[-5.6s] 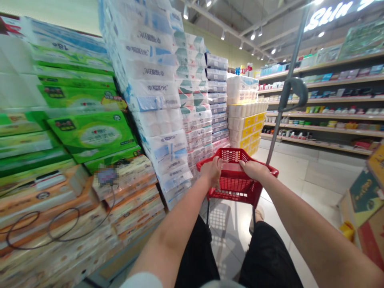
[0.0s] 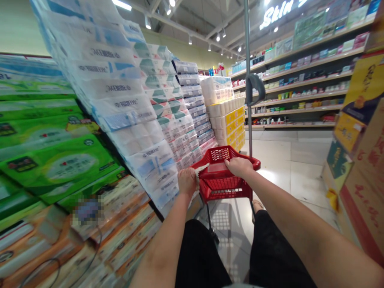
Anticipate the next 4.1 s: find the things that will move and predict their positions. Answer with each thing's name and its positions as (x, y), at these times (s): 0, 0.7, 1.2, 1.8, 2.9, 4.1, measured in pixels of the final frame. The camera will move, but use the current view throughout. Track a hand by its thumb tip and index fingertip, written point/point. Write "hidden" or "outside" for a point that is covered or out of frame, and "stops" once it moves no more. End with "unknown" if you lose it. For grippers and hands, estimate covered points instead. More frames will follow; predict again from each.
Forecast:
small pale cleaning cloth: (197, 174) (219, 166) (225, 173) (213, 176) (229, 169) (222, 177)
left hand: (192, 171)/(194, 173) (223, 170)/(223, 163) (222, 170)/(223, 163) (209, 172)/(209, 166) (234, 171)/(231, 161) (221, 176)/(223, 166)
right hand: (226, 161)/(231, 165) (230, 165)/(230, 162) stops

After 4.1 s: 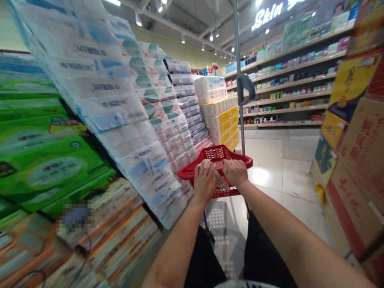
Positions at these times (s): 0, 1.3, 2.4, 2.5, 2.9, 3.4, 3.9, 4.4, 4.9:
small pale cleaning cloth: (215, 176) (192, 178) (189, 179) (190, 179) (205, 163) (205, 166) (208, 167) (226, 169) (215, 166)
left hand: (214, 175)/(217, 165) (184, 174)/(186, 169) (185, 176)/(187, 169) (187, 177)/(188, 170) (212, 172)/(211, 160) unknown
right hand: (225, 164)/(224, 162) (225, 165)/(224, 162) (225, 165)/(224, 162) (225, 165)/(224, 162) (224, 165)/(223, 162) (207, 170)/(204, 159) (209, 174)/(204, 164) (229, 173)/(224, 162) (216, 174)/(210, 164)

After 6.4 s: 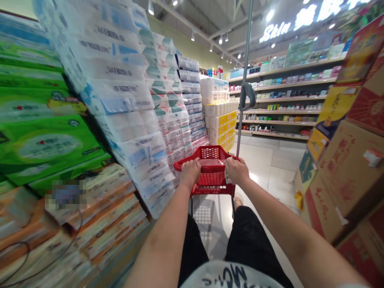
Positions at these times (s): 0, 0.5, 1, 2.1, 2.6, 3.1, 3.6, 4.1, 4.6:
small pale cleaning cloth: (228, 171) (226, 179) (211, 168) (204, 170) (201, 172) (204, 174) (210, 175) (211, 174) (207, 174)
left hand: (199, 163)/(199, 158) (191, 163)/(193, 159) (201, 161)/(193, 156) unknown
right hand: (227, 166)/(225, 163) (226, 170)/(225, 170) (217, 177)/(209, 169) (201, 172)/(202, 169) (201, 174)/(202, 169) (204, 172)/(204, 171) (209, 170)/(209, 172) (210, 169)/(210, 174) (206, 173)/(208, 172)

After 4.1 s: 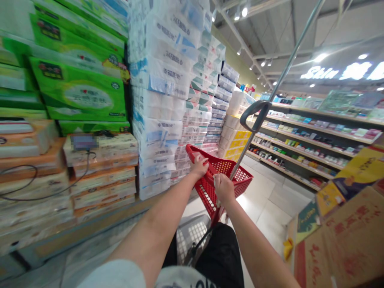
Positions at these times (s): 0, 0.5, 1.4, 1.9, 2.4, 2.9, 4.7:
small pale cleaning cloth: (216, 180) (213, 179) (209, 179) (209, 177) (214, 183) (217, 184) hidden
right hand: (218, 175)/(214, 180) (213, 177)/(213, 177) (208, 181)/(208, 174) (208, 178)/(209, 175) (215, 174)/(212, 178) (220, 177)/(215, 178) (210, 177)/(209, 179)

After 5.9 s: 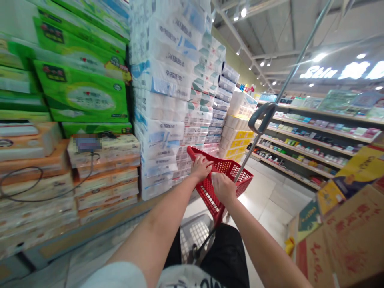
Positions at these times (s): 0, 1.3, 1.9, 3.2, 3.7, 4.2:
small pale cleaning cloth: (215, 180) (222, 184) (220, 186) (222, 184) (219, 183) (213, 180)
left hand: (211, 165)/(212, 161) (212, 166)/(213, 162) (211, 166)/(212, 162) (211, 166)/(212, 162) (211, 166)/(212, 162) (209, 171)/(204, 157)
right hand: (214, 175)/(214, 177) (223, 179)/(220, 182) (221, 185)/(218, 180) (222, 176)/(218, 181) (219, 175)/(219, 181) (216, 182)/(212, 174)

